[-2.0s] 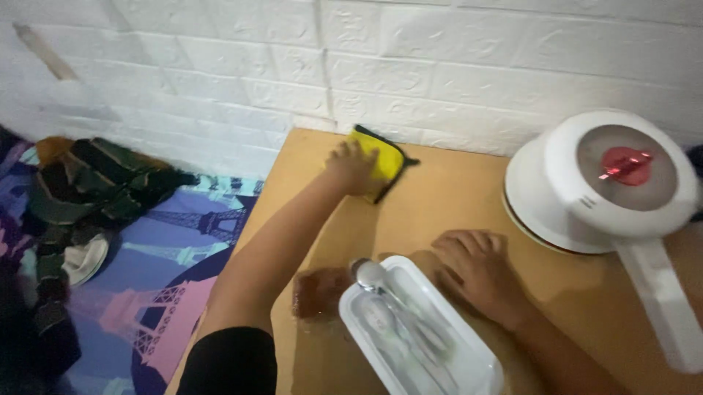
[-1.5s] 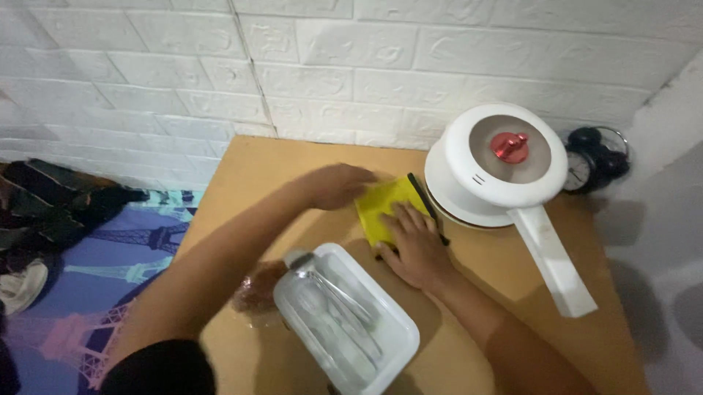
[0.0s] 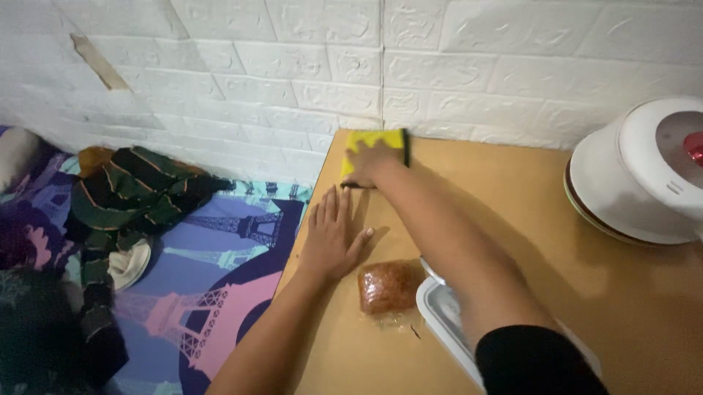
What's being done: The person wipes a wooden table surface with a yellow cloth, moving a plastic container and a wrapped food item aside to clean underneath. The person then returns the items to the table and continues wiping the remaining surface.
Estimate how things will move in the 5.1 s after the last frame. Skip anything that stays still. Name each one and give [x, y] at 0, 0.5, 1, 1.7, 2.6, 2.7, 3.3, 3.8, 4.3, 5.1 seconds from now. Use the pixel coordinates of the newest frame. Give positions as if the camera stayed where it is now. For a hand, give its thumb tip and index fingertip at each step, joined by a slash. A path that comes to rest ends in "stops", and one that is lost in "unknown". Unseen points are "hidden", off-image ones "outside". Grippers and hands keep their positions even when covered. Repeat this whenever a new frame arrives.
yellow cloth with black trim: [376, 156] [478, 173] [567, 304] [560, 279] [518, 325] [511, 273] [478, 165] [602, 336] [507, 197] [456, 189]
white plastic container with cutlery: [450, 320] [450, 320] [450, 320] [470, 320] [373, 204] [370, 209] stops
left hand: [373, 233]/[347, 190] [373, 234]/[360, 206] [400, 357]/[417, 269] outside/[543, 328] [407, 257]/[411, 183] [405, 265]/[407, 188] [401, 272]/[405, 192] [405, 274]/[404, 191] [403, 264]/[400, 189] [412, 265]/[403, 188]
right hand: [344, 178]/[348, 152] [459, 198]/[457, 171] [564, 364]/[547, 318] [558, 326]/[542, 280] [491, 366]/[488, 304] [479, 302]/[486, 249] [447, 177]/[459, 148] [552, 364]/[572, 310] [476, 214]/[481, 183] [439, 224]/[438, 195]

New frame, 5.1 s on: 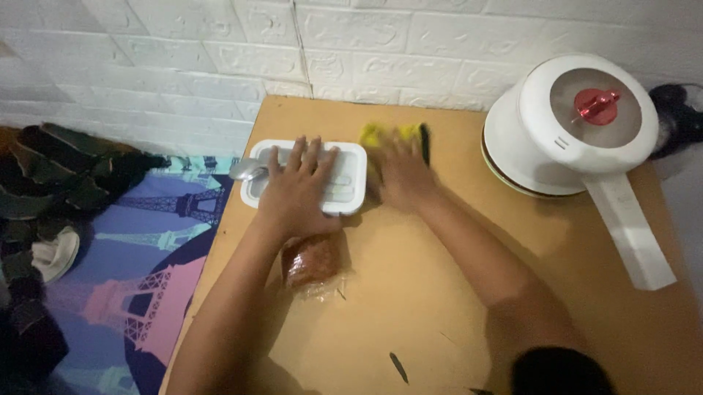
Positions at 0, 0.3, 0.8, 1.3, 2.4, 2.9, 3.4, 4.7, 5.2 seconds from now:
yellow cloth with black trim: [393, 147] [429, 143] [423, 231] [463, 274] [457, 267] [411, 187] [394, 291] [311, 155] [406, 191]
white plastic container with cutlery: [305, 177] [308, 174] [303, 173] [347, 165] [398, 113] stops
plastic-wrapped brown food: [312, 261] [312, 261] [312, 261] [312, 261] [312, 261] [312, 261] [312, 261] [460, 202] [473, 199]
left hand: [348, 225]/[334, 150] [344, 222]/[337, 147] [339, 220]/[328, 145] [379, 214]/[375, 140] [479, 328]/[482, 252] [458, 214]/[421, 168] [424, 336]/[417, 281] [343, 168]/[329, 141] [434, 223]/[430, 186]
right hand: [379, 183]/[376, 155] [393, 162]/[403, 130] [416, 271]/[391, 236] [461, 321]/[429, 282] [519, 237]/[489, 249] [531, 215]/[503, 234] [478, 274]/[470, 278] [447, 215]/[445, 189] [463, 206]/[462, 179]

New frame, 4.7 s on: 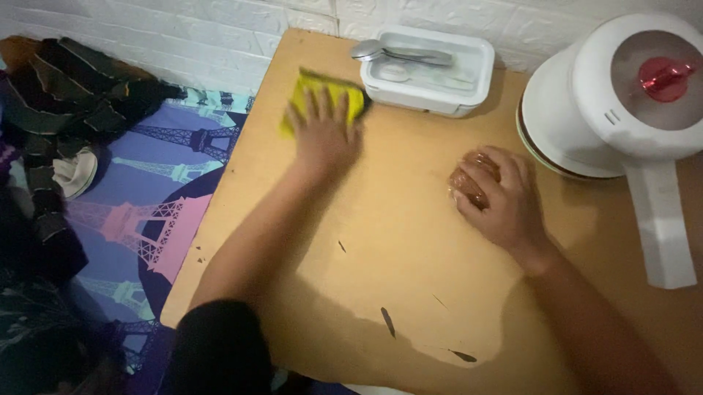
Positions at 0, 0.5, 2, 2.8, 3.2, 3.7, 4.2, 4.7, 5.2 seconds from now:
yellow cloth with black trim: [322, 105] [418, 160] [257, 110] [307, 75] [301, 127] [279, 227] [297, 138] [408, 136] [450, 284]
plastic-wrapped brown food: [475, 181] [485, 179] [477, 174] [495, 176] stops
left hand: [354, 126]/[344, 93] [441, 200]/[445, 159] [301, 130]/[283, 98] [251, 122]/[256, 117] [250, 131]/[253, 129] [226, 123]/[247, 114] [229, 131]/[258, 106] [299, 160]/[288, 124] [315, 181]/[319, 176]
right hand: [457, 193]/[461, 165] [476, 186]/[481, 156] [460, 189]/[464, 168] [275, 93]/[292, 62] [286, 169]/[282, 141] [281, 290]/[270, 253] [267, 185]/[269, 152] [377, 173]/[379, 131] [437, 343]/[407, 300]

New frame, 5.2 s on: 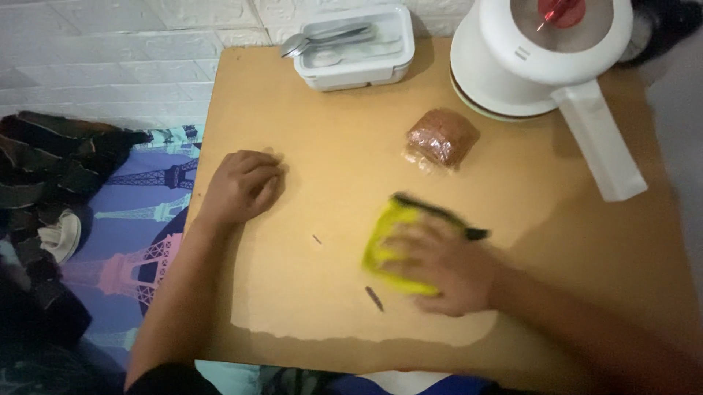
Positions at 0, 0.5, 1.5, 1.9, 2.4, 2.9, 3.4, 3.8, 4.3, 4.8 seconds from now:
yellow cloth with black trim: [415, 244] [439, 214] [434, 207] [428, 213] [397, 234] [350, 70] [389, 68] [372, 210] [449, 233] [445, 229]
white plastic container with cutlery: [354, 47] [354, 47] [236, 121] [237, 119] [227, 124] stops
plastic-wrapped brown food: [442, 138] [442, 138] [442, 138] [442, 138] [442, 138] [442, 138] [442, 138] [442, 138] [446, 142] [323, 66]
left hand: [274, 180]/[277, 175] [326, 36]/[269, 4] [284, 108]/[217, 96] [281, 105]/[214, 97] [340, 212]/[339, 199] [327, 202]/[321, 208] [332, 202]/[324, 209] [320, 203]/[317, 201] [464, 160]/[465, 105] [326, 76]/[327, 50]
right hand: [415, 300]/[380, 268] [419, 263]/[400, 221] [411, 251]/[393, 219] [411, 257]/[389, 226] [389, 289]/[360, 257] [319, 81]/[316, 57] [348, 88]/[356, 58] [363, 269]/[337, 236] [434, 250]/[419, 230] [433, 250]/[417, 228]

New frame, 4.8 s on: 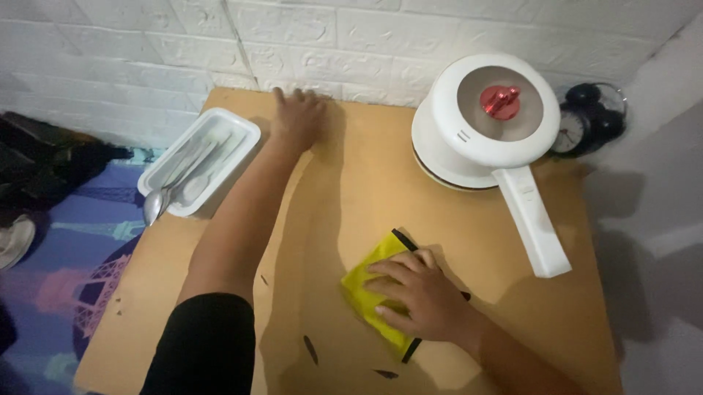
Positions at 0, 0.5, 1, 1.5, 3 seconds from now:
yellow cloth with black trim: [393, 292] [400, 272] [363, 135] [378, 143] [336, 151]
plastic-wrapped brown food: [308, 116] [261, 114] stops
left hand: [310, 125]/[314, 103] [323, 239]/[325, 218] [288, 262]/[292, 248] [290, 256]/[294, 242] [287, 258]/[296, 229]
right hand: [378, 312]/[367, 288] [374, 298]/[369, 248] [338, 138]/[336, 114] [352, 150]/[357, 121] [306, 165]/[301, 139]

